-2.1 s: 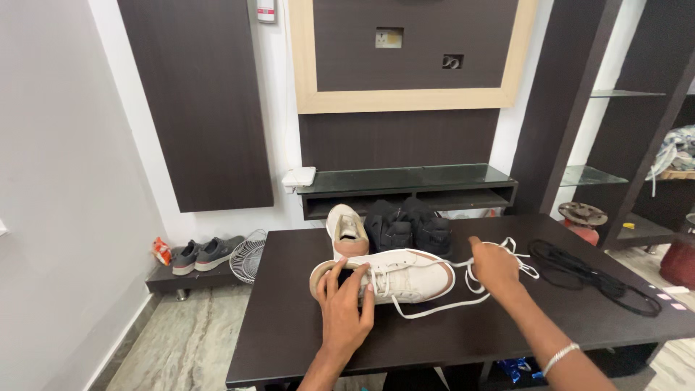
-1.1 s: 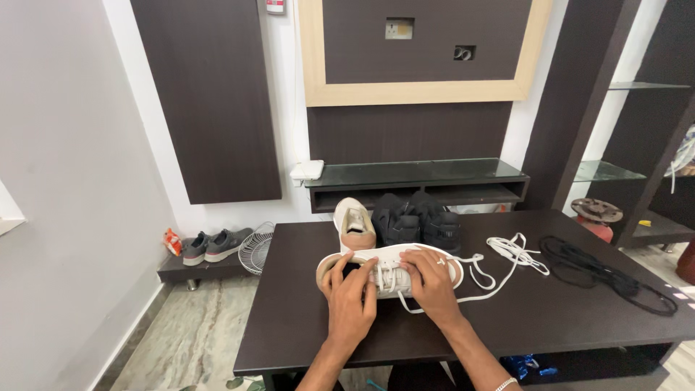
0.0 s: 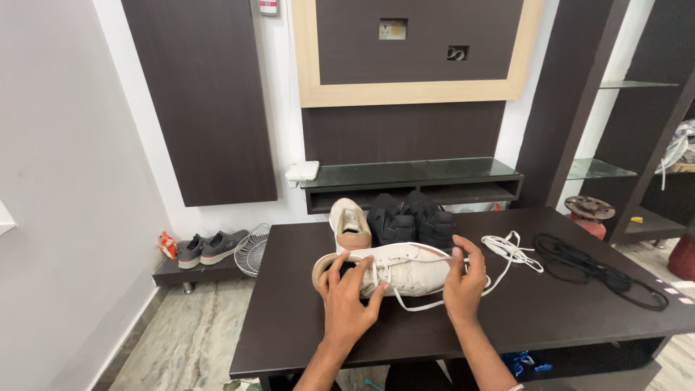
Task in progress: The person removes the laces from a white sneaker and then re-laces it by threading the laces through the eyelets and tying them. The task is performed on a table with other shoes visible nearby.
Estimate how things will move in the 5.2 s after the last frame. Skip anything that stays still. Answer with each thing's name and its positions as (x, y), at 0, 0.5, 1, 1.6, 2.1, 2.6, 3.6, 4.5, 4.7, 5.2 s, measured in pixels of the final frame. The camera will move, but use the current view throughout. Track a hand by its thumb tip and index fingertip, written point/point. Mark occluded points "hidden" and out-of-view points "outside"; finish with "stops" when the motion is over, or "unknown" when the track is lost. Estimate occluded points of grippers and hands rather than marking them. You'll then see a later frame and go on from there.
white shoelace: (440, 272) (420, 280) (434, 283) (464, 273) (465, 268) (462, 282) (462, 285) (407, 287) stops
left hand: (385, 286)/(370, 260) (385, 286)/(370, 259) (383, 284)/(370, 259) (388, 286)/(367, 259) (387, 286)/(369, 260) (388, 286)/(369, 260) (391, 295)/(387, 270) (392, 295)/(395, 283) stops
right hand: (456, 249)/(457, 240) (426, 270)/(422, 262) (448, 273)/(453, 269) (520, 247)/(519, 267) (503, 225)/(492, 225) (512, 284)/(490, 272) (506, 254)/(504, 244) (413, 274)/(407, 272) (416, 276)/(405, 275) (410, 278)/(401, 280)

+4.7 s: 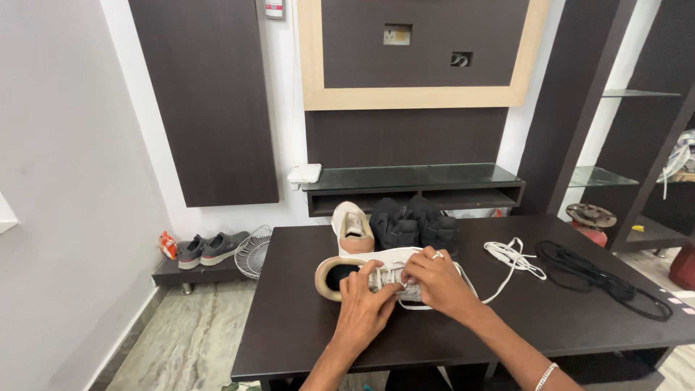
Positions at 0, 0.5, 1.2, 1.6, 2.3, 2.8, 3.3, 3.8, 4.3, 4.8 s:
white shoelace: (407, 290) (407, 290) (408, 291) (406, 292) (416, 290) (412, 291) (417, 291) (439, 301) (424, 297) (436, 295)
left hand: (395, 299)/(399, 288) (395, 299)/(403, 289) (395, 301)/(399, 288) (396, 300)/(399, 286) (391, 293)/(373, 261) stops
right hand: (420, 281)/(409, 280) (414, 282)/(405, 284) (418, 286)/(401, 276) (434, 294)/(406, 281) (412, 300)/(419, 301) (410, 300)/(415, 299) (415, 307)/(423, 306) (462, 328)/(468, 325) (430, 302)/(437, 293) (444, 283)/(456, 264)

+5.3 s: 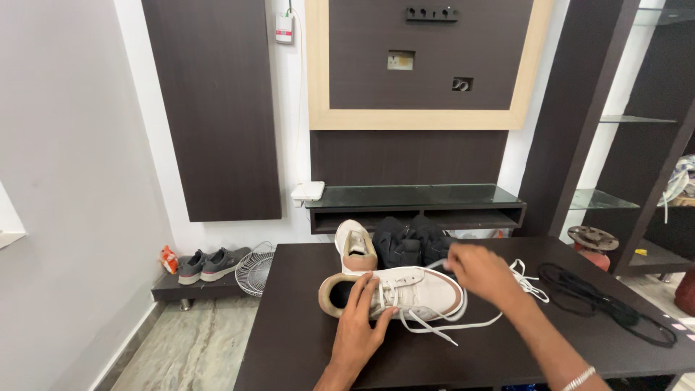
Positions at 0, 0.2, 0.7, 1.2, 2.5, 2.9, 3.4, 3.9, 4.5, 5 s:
white shoelace: (440, 310) (438, 299) (421, 312) (412, 310) (409, 309) (426, 312) (418, 307) (413, 308) (423, 312) (412, 310)
right hand: (447, 265)/(458, 266) (426, 236)/(430, 233) (427, 286)/(431, 282) (417, 320)/(423, 317) (411, 318)/(417, 315) (449, 320)/(455, 317) (428, 315)/(430, 308) (415, 321)/(418, 314) (441, 313)/(443, 306) (416, 320)/(420, 310)

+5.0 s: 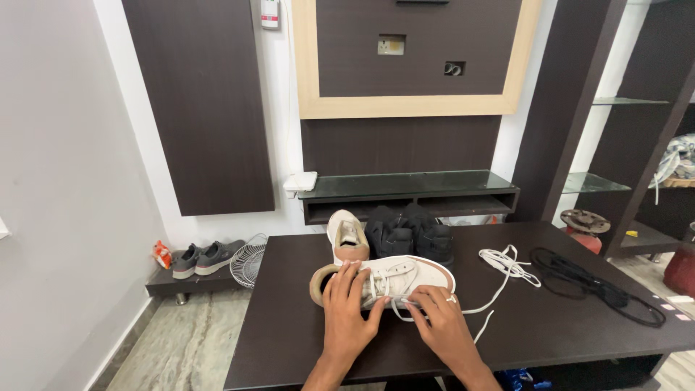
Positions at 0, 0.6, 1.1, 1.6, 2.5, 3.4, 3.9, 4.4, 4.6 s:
white shoelace: (405, 299) (416, 301) (402, 299) (413, 303) (426, 310) (454, 317) (454, 317) (445, 320) (446, 318)
right hand: (409, 309)/(412, 299) (440, 299)/(445, 295) (405, 311)/(411, 298) (428, 310)/(432, 305) (452, 315)/(450, 314) (536, 319)/(526, 309) (492, 279)/(491, 275) (470, 313)/(463, 305) (479, 312)/(470, 310)

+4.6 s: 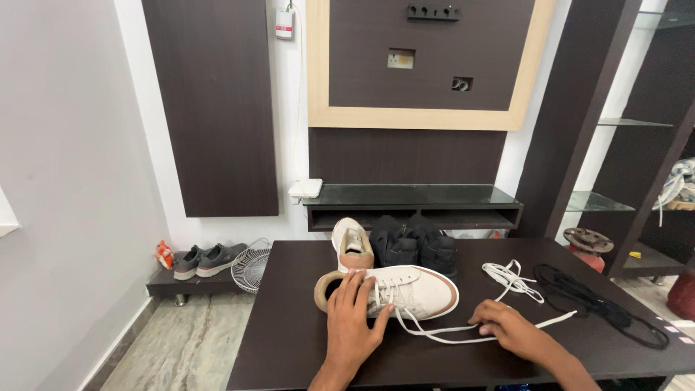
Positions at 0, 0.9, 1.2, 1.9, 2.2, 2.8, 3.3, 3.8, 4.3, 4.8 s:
white shoelace: (447, 330) (454, 304) (459, 288) (434, 316) (419, 319) (408, 314) (403, 315) (439, 301) (461, 269) (456, 332)
right hand: (480, 325)/(472, 322) (504, 253)/(501, 249) (549, 229)/(550, 222) (427, 256)/(419, 250) (417, 289)/(410, 272) (406, 320)/(412, 311) (401, 328)/(407, 323) (477, 248)/(464, 246) (548, 226)/(549, 194) (497, 258)/(488, 250)

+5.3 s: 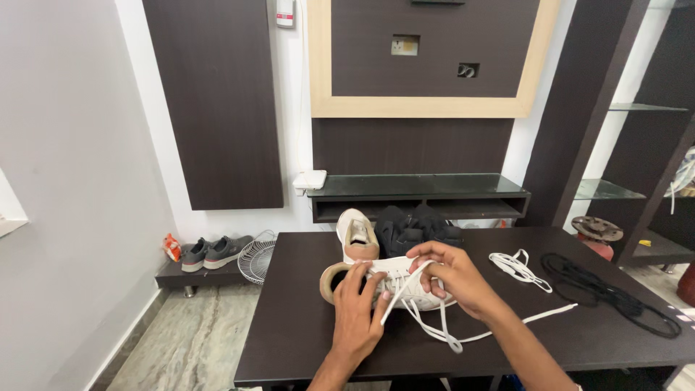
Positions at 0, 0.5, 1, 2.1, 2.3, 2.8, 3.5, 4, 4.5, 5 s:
white shoelace: (429, 310) (427, 324) (422, 315) (408, 306) (421, 320) (417, 311) (416, 306) (415, 304) (408, 299) (405, 299)
left hand: (386, 294)/(382, 276) (392, 301)/(389, 282) (398, 304)/(391, 301) (390, 303)/(390, 289) (395, 305)/(390, 281) (396, 299)/(388, 275) (407, 277)/(394, 263) (403, 275)/(395, 273) (405, 269)/(397, 265) (400, 270)/(397, 267)
right hand: (426, 270)/(411, 259) (419, 309)/(411, 303) (419, 276)/(410, 272) (386, 303)/(388, 290) (406, 297)/(404, 289) (419, 288)/(422, 282) (421, 291)/(422, 281) (418, 292)/(422, 286) (408, 286)/(414, 282) (408, 282)/(412, 280)

